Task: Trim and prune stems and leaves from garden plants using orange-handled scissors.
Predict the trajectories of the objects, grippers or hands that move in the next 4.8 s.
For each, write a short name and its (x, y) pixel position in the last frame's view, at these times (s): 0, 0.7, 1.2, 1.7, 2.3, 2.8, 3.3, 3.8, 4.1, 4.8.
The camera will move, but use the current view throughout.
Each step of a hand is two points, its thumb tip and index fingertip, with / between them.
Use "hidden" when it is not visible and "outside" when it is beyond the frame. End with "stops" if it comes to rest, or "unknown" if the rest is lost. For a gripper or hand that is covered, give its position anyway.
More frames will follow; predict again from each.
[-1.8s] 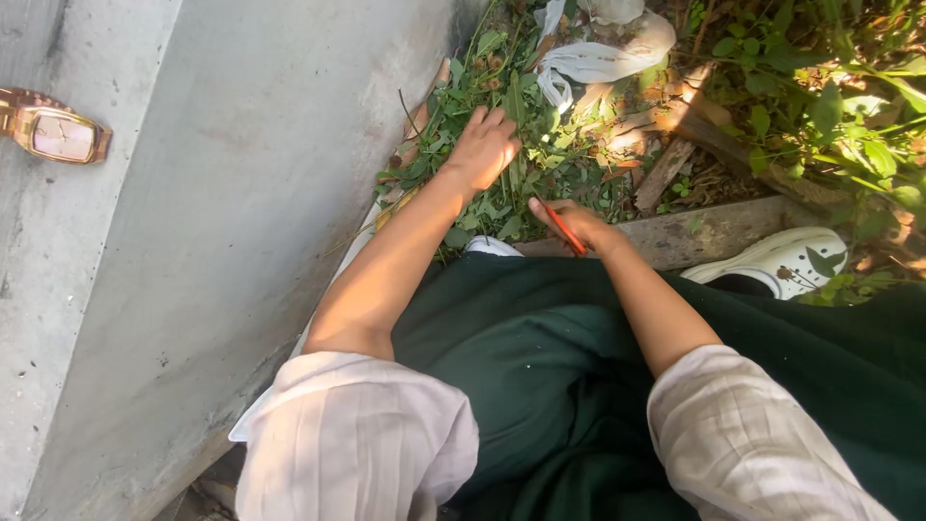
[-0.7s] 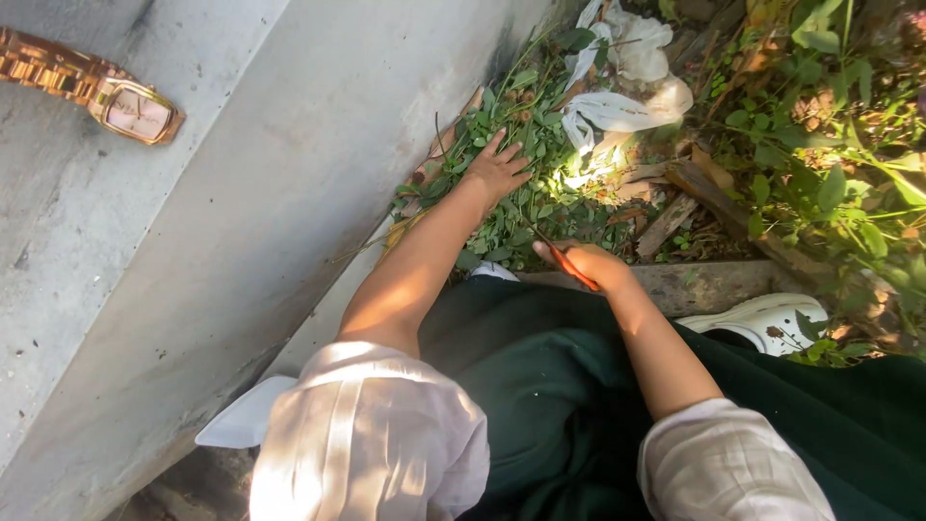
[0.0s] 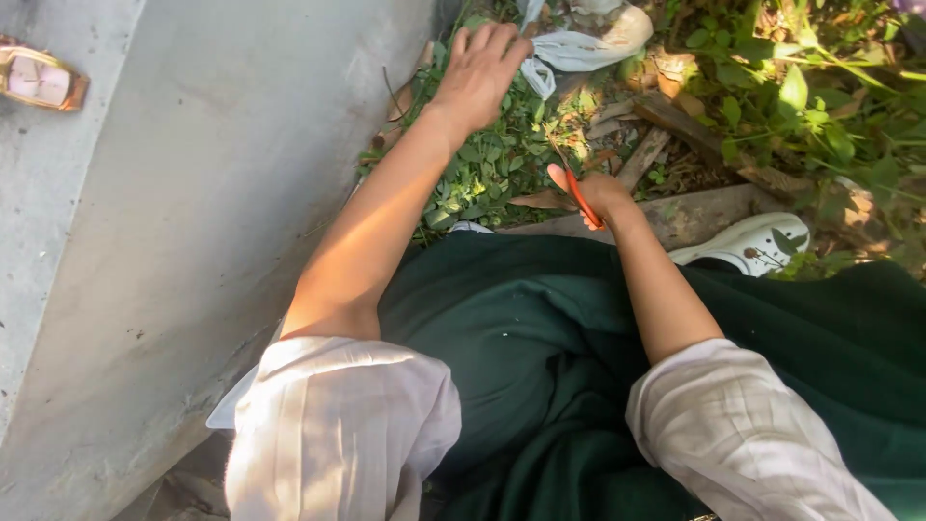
orange-handled scissors: (573, 184) (658, 213) (650, 220) (632, 223) (635, 214) (619, 201) (673, 198) (715, 197) (721, 196) (670, 211)
left hand: (489, 84)/(526, 46) (595, 176)/(604, 168) (603, 175)/(605, 179) (609, 172)/(611, 177) (617, 172)/(615, 177) (549, 136)/(551, 138) (666, 110)/(667, 93) (716, 149)/(717, 150) (721, 160)/(719, 157) (658, 152)/(654, 145)
right hand: (548, 167)/(578, 211) (653, 181)/(637, 229) (644, 188)/(629, 234) (640, 185)/(615, 233) (647, 174)/(629, 216) (626, 161)/(603, 211) (682, 166)/(637, 212) (729, 174)/(675, 215) (727, 181)/(685, 208) (675, 182)/(642, 233)

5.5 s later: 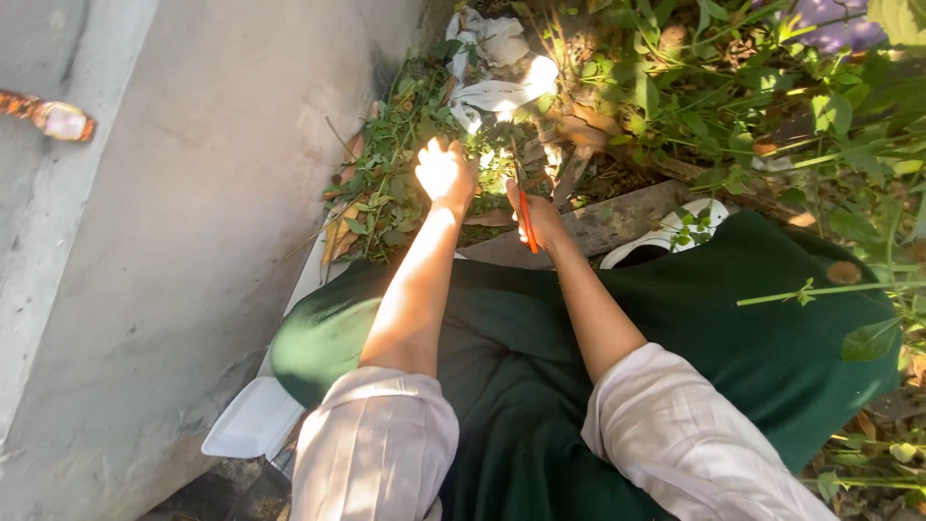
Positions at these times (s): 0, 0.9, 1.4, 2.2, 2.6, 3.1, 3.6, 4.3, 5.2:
orange-handled scissors: (522, 200) (622, 188) (643, 164) (670, 144) (662, 152) (670, 155) (661, 155) (624, 162) (509, 187)
thin sprig with seed heads: hidden hidden hidden hidden (642, 65) (605, 78) (560, 126) (479, 149) hidden
left hand: (472, 161)/(459, 152) (641, 123)/(643, 130) (636, 113)/(630, 118) (646, 81)/(653, 68) (653, 79)/(647, 80) (641, 118)/(652, 101) (608, 145)/(619, 137) (539, 152)/(537, 147) (427, 152)/(396, 92)
right hand: (506, 185)/(516, 225) (639, 159)/(605, 186) (656, 130)/(618, 164) (679, 119)/(641, 164) (675, 122)/(635, 167) (687, 127)/(641, 163) (675, 123)/(635, 169) (624, 136)/(606, 191) (492, 172)/(514, 216)

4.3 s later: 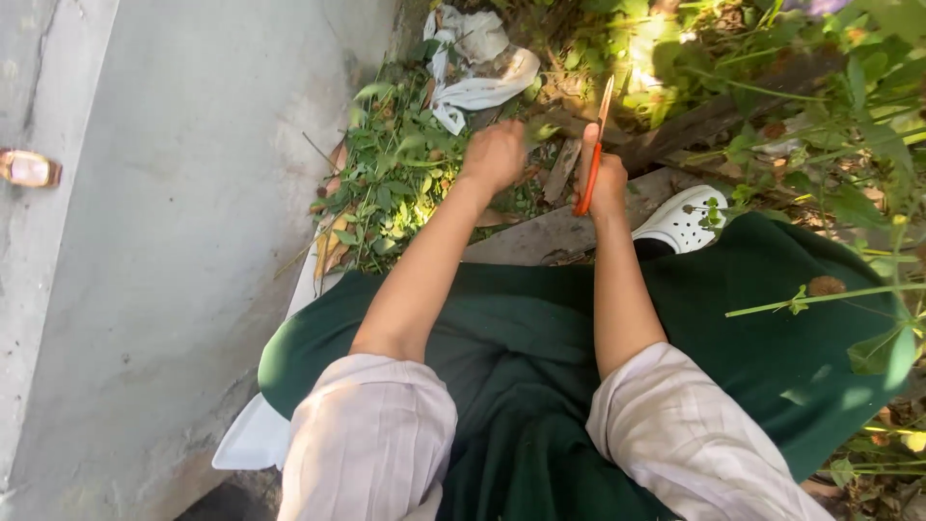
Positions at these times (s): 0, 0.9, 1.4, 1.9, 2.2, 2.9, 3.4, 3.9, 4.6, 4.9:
orange-handled scissors: (596, 149) (484, 181) (467, 144) (401, 128) (472, 142) (545, 145) (462, 42) outside outside outside
left hand: (515, 144)/(515, 139) (406, 151)/(369, 92) (429, 98)/(402, 69) (357, 63)/(351, 48) (404, 65)/(402, 49) (480, 51)/(471, 24) outside outside outside outside
right hand: (593, 123)/(581, 179) (465, 167)/(492, 209) (438, 133)/(485, 168) (364, 120)/(422, 163) (431, 123)/(490, 189) (508, 130)/(550, 188) (406, 8)/(483, 99) outside outside outside

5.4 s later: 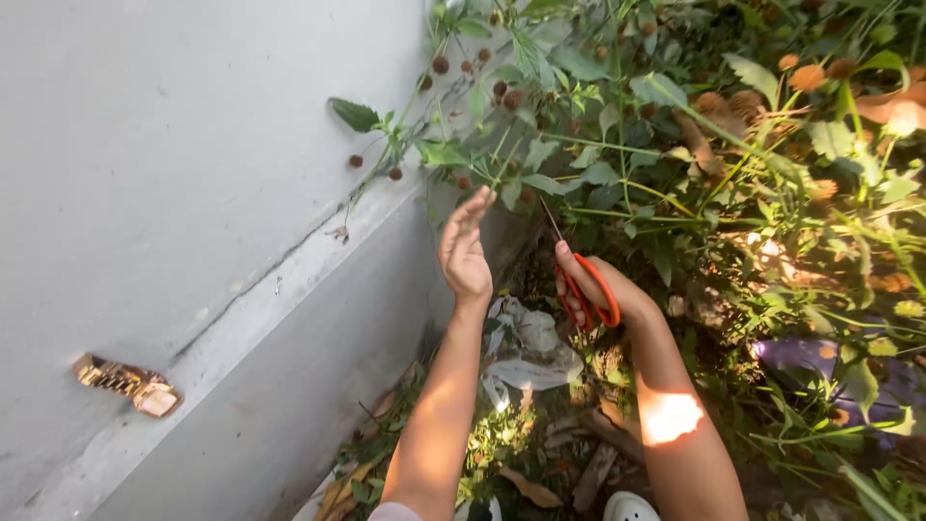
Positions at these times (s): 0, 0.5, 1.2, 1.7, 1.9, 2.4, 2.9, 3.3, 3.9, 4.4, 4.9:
orange-handled scissors: (576, 271) (604, 290) (586, 303) (599, 337) (616, 316) (557, 284) (562, 296) (584, 311) (603, 316) (599, 322) (592, 319)
long leafy stem: (524, 166) (537, 199) (553, 244) (507, 318) (491, 336) (492, 363) (545, 376) (545, 376) (545, 376) hidden hidden
thin sprig with green buds: hidden hidden hidden hidden hidden hidden hidden (552, 186) (542, 257) (560, 251) (527, 259)
left hand: (467, 223)/(475, 202) (528, 224)/(520, 217) (528, 279)/(534, 280) (474, 353)/(481, 355) (461, 367)/(464, 369) (469, 385)/(475, 389) (491, 293)/(480, 284) (538, 227)/(558, 185) (517, 278)/(528, 277) (548, 272)/(545, 262) (527, 275)/(521, 265)
right hand: (561, 243)/(568, 296) (576, 257)/(591, 307) (558, 290)/(604, 325) (575, 342)/(631, 370) (589, 318)/(629, 341) (532, 282)/(551, 292) (551, 300)/(563, 299) (575, 309)/(586, 302) (594, 312)/(610, 316) (583, 310)/(600, 319) (572, 306)/(590, 318)

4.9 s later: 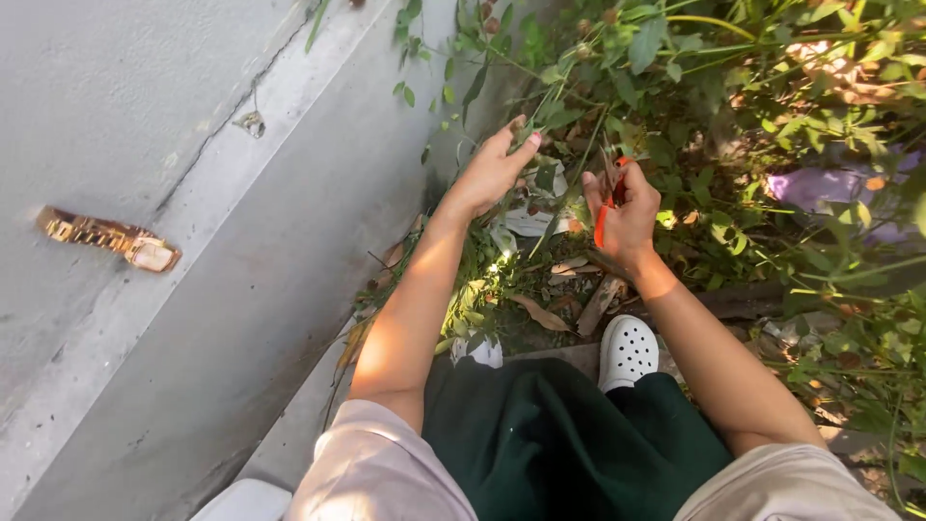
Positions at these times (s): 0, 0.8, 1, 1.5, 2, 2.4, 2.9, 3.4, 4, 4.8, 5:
orange-handled scissors: (609, 191) (574, 175) (558, 174) (537, 160) (538, 169) (458, 253) (504, 190) (536, 259) (532, 277) (537, 278) (535, 268)
thin sprig with green buds: (538, 119) (518, 137) (511, 130) (473, 96) (482, 219) (473, 158) (471, 182) (420, 164) (446, 197) (447, 204) (432, 213)
left hand: (537, 139)/(531, 126) (508, 164)/(526, 159) (498, 173)/(512, 152) (460, 195)/(475, 176) (508, 226)/(508, 215) (483, 182)/(474, 162) (478, 198)/(476, 176) (422, 173)/(404, 149) (449, 208)/(452, 191) (456, 218)/(456, 194) (456, 220)/(456, 211)
right hand: (587, 176)/(607, 191) (540, 170)/(563, 173) (523, 176)/(546, 178) (495, 177)/(515, 169) (501, 174)/(526, 174) (423, 285)/(454, 239) (478, 199)/(506, 191) (513, 269)/(517, 264) (517, 282)/(531, 298) (532, 282)/(561, 298) (527, 262)/(563, 297)

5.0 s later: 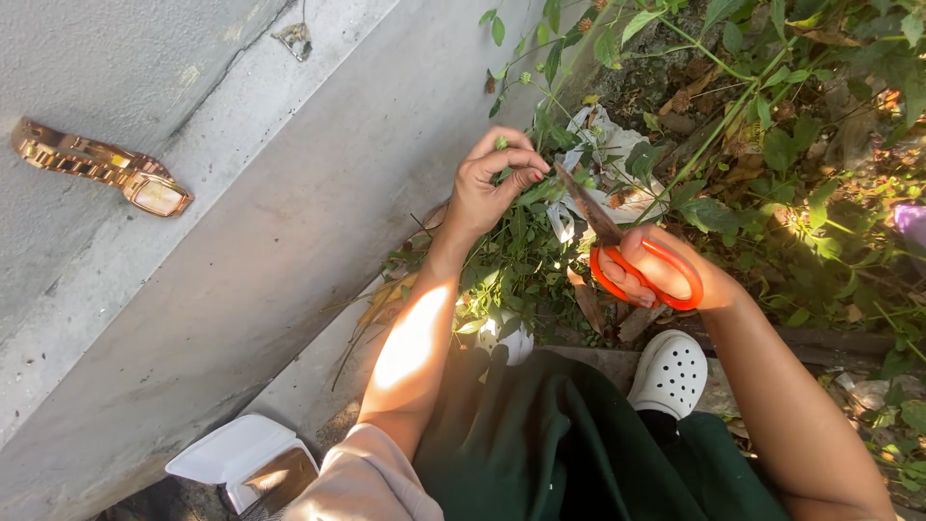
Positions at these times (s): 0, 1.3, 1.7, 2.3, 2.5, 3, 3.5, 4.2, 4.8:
thin sprig with green buds: (521, 159) (541, 177) (552, 180) (562, 183) (566, 185) (565, 188) (565, 192) (572, 207) (577, 211)
left hand: (540, 173)/(545, 163) (537, 183)/(534, 179) (542, 183)/(538, 181) (554, 186)/(551, 178) (557, 190)/(555, 181) (558, 192)/(554, 183) (557, 194)/(556, 185) (569, 222)/(577, 215) (577, 227)/(583, 220)
right hand: (619, 241)/(642, 286) (594, 248)/(638, 252) (582, 252)/(625, 246) (591, 250)/(632, 242) (581, 256)/(624, 244) (587, 257)/(627, 261) (599, 246)/(635, 250) (601, 251)/(627, 256) (590, 246)/(624, 260)

